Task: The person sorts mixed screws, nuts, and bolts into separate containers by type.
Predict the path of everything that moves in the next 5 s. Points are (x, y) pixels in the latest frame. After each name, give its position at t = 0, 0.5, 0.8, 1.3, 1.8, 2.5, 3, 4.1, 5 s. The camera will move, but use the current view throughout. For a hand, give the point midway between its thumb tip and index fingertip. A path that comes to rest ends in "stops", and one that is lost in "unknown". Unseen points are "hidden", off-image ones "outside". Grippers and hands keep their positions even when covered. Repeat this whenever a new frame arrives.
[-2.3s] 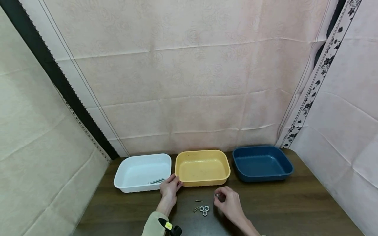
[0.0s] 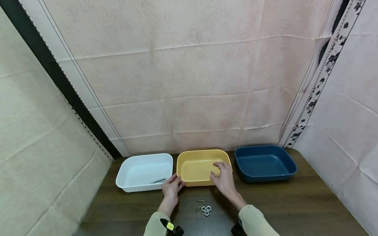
silver hex nut: (209, 208) (209, 208) (209, 208) (209, 208) (209, 208) (209, 208) (209, 208) (211, 205) (219, 185)
right hand: (211, 169) (214, 177) (215, 186) (214, 199) (211, 205) (208, 207) (206, 209) (208, 206) (216, 185)

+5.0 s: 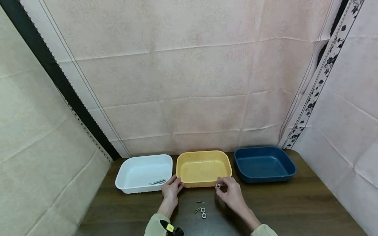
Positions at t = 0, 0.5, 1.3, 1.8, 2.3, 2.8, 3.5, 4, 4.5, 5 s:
silver hex nut: (219, 186) (218, 177) (217, 174) hidden hidden hidden hidden hidden hidden hidden
right hand: (215, 186) (216, 178) (215, 175) (217, 172) (218, 175) (216, 183) (211, 201) (204, 212) (202, 215) (201, 215)

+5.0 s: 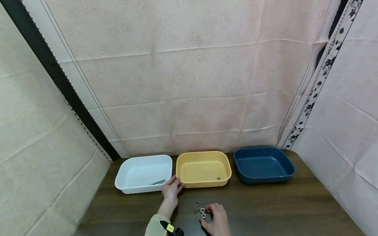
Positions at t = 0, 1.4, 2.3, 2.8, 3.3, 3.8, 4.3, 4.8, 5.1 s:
silver hex nut: (203, 216) (210, 210) (213, 189) (214, 177) (215, 174) (214, 173) (202, 179) hidden hidden
right hand: (201, 215) (208, 211) (212, 190) (212, 178) (212, 174) (212, 173) (214, 174) (214, 183) (211, 190)

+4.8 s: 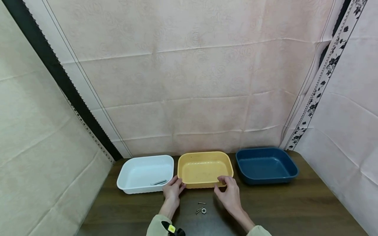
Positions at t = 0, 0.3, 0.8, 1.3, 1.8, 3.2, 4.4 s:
silver hex nut: (204, 210) (204, 210) (204, 210) (204, 210) (204, 210) (203, 211) (213, 197)
right hand: (216, 183) (213, 191) (208, 204) (204, 209) (201, 211) (201, 212) (211, 199)

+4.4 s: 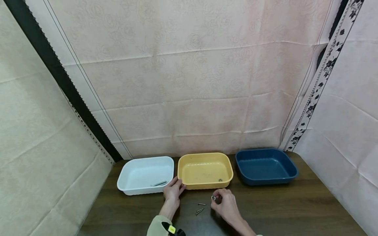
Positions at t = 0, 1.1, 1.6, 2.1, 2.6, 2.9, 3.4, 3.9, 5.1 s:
silver hex nut: (213, 197) (215, 175) hidden hidden hidden hidden hidden hidden hidden
left hand: (179, 178) (179, 178) (179, 179) (179, 179) (179, 179) (178, 182) (180, 195) (182, 204) (193, 202)
right hand: (212, 199) (214, 176) (214, 175) (234, 169) (276, 168) (289, 172) (303, 175) (305, 176) (294, 173)

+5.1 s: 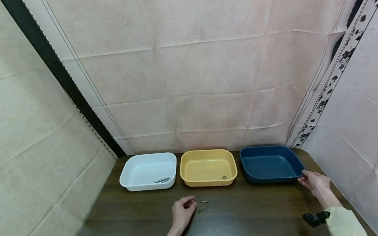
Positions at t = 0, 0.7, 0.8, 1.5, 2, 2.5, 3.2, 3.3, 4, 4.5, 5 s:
small metal screw: (204, 201) (204, 201) (204, 201) (204, 201) (204, 201) (205, 201) (209, 199) (211, 196) (225, 178) (236, 171) (249, 168)
left hand: (195, 200) (200, 199) (200, 199) (202, 200) (202, 202) (203, 202) (207, 199) (209, 197) (223, 179) (234, 173) (246, 169)

